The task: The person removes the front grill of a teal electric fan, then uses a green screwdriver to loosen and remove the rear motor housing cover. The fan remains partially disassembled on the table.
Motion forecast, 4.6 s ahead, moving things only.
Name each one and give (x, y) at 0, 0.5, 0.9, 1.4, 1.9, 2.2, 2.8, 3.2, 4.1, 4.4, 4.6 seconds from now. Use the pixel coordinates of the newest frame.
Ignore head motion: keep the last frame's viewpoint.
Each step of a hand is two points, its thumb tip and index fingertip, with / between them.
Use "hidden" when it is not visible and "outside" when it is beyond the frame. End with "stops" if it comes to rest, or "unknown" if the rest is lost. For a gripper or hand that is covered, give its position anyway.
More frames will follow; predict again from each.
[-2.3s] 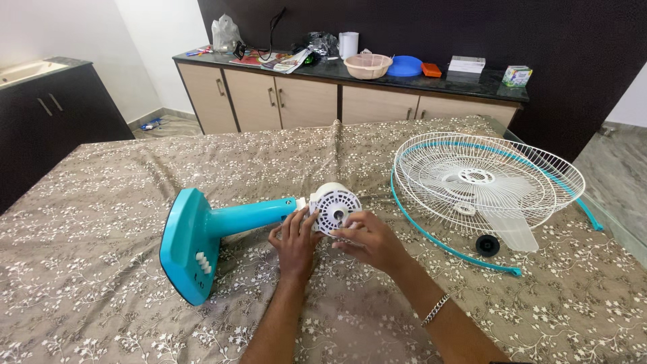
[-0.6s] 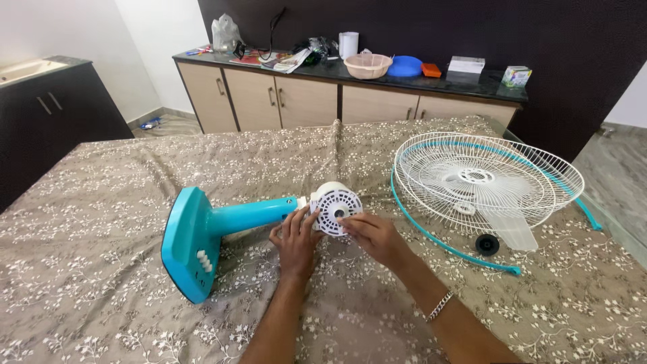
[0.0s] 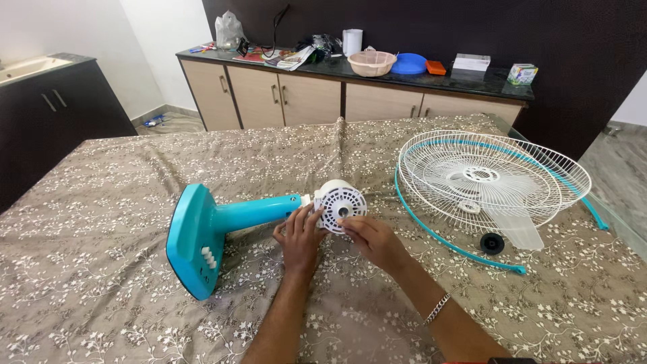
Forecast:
green screwdriver: hidden (351, 228) (365, 219) (369, 231) (367, 235) (384, 237) (375, 228) (370, 223) (364, 218) stops
left hand: (331, 235)/(320, 210) (331, 235)/(321, 209) (330, 236)/(320, 210) (330, 235)/(322, 210) (339, 246)/(319, 205) stops
right hand: (346, 235)/(342, 223) (344, 237)/(342, 229) (367, 216)/(361, 207) (355, 236)/(366, 209) (358, 239)/(364, 214) (399, 223)/(382, 227) (371, 232)/(369, 225) (366, 229)/(368, 219) (359, 222)/(363, 211) stops

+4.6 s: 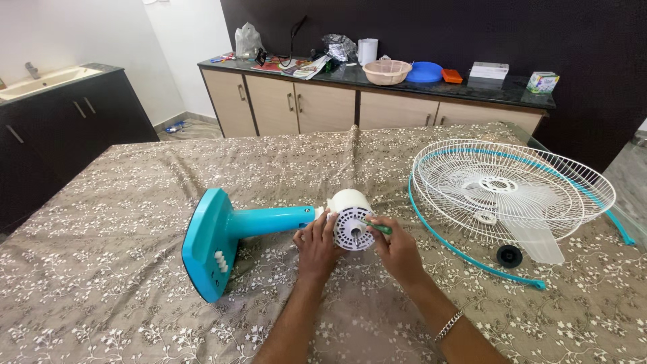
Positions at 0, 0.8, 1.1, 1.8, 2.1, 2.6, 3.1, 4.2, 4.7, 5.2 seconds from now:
green screwdriver: (376, 226) (374, 227) (364, 220) (364, 222) (365, 223) (365, 224) (365, 221) (366, 224) stops
right hand: (370, 231)/(374, 222) (368, 231)/(373, 221) (360, 229)/(364, 213) (357, 236)/(353, 228) (355, 243)/(348, 237) (362, 235)/(363, 225) (371, 234)/(367, 219) (364, 232)/(366, 217) (359, 239)/(367, 232) (361, 244)/(354, 235)

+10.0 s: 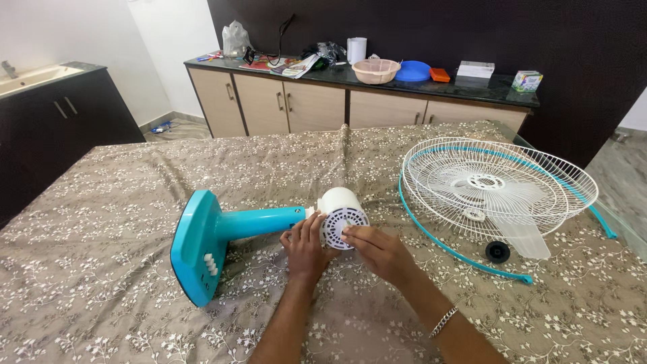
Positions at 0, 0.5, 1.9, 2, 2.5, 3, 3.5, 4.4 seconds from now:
green screwdriver: (350, 225) (355, 228) (350, 228) (349, 226) (351, 229) (353, 231) (361, 228) (384, 233)
right hand: (353, 249)/(348, 239) (357, 237)/(348, 234) (351, 244)/(344, 235) (352, 245)/(344, 237) (348, 245)/(344, 237) (353, 245)/(346, 239) (359, 233)/(360, 225) (366, 236)/(374, 234)

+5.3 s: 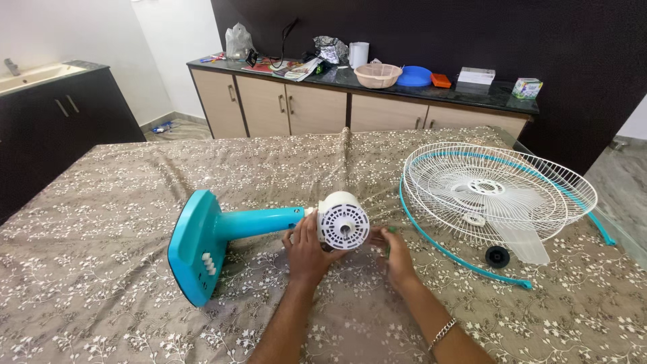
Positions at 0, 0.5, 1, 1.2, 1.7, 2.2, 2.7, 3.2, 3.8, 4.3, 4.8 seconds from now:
green screwdriver: (376, 236) (376, 241) (369, 245) (367, 244) (367, 244) (365, 247) (350, 241) (347, 240) (346, 251) (344, 244) (344, 245)
left hand: (351, 254)/(314, 212) (350, 249)/(314, 213) (350, 249)/(314, 214) (350, 250)/(314, 214) (351, 249)/(314, 214) (350, 250)/(314, 215) (351, 250)/(314, 214) (350, 253)/(314, 216) (346, 254)/(312, 216) (338, 249)/(313, 217) (346, 252)/(312, 217)
right hand: (384, 230)/(372, 234) (375, 244)/(373, 239) (363, 249)/(368, 244) (363, 248)/(369, 245) (363, 247)/(369, 245) (360, 249)/(366, 246) (349, 245)/(355, 234) (345, 251)/(341, 239) (339, 273)/(341, 264) (345, 270)/(339, 262) (343, 268)/(339, 263)

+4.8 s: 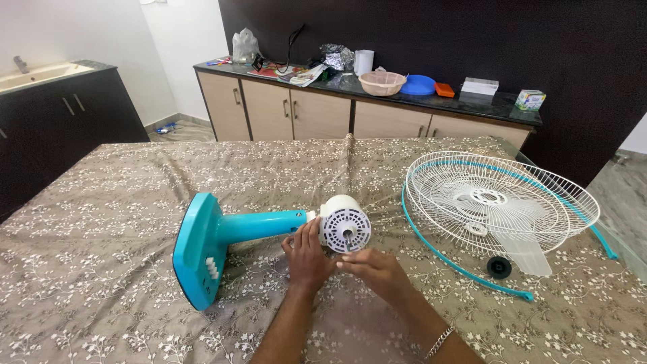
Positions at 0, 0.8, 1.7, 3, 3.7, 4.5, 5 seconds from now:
green screwdriver: (347, 249) (348, 251) hidden (344, 243) (377, 237) (380, 230) (375, 231)
left hand: (348, 256)/(316, 220) (345, 257)/(314, 218) (345, 254)/(314, 217) (348, 256)/(314, 219) (349, 258)/(317, 220) (343, 267)/(334, 226) (347, 264)/(336, 226)
right hand: (345, 272)/(342, 267) (352, 267)/(345, 260) (354, 262)/(346, 255) (350, 267)/(345, 259) (376, 235)/(376, 229) (390, 228)/(391, 221) (376, 231)/(377, 224)

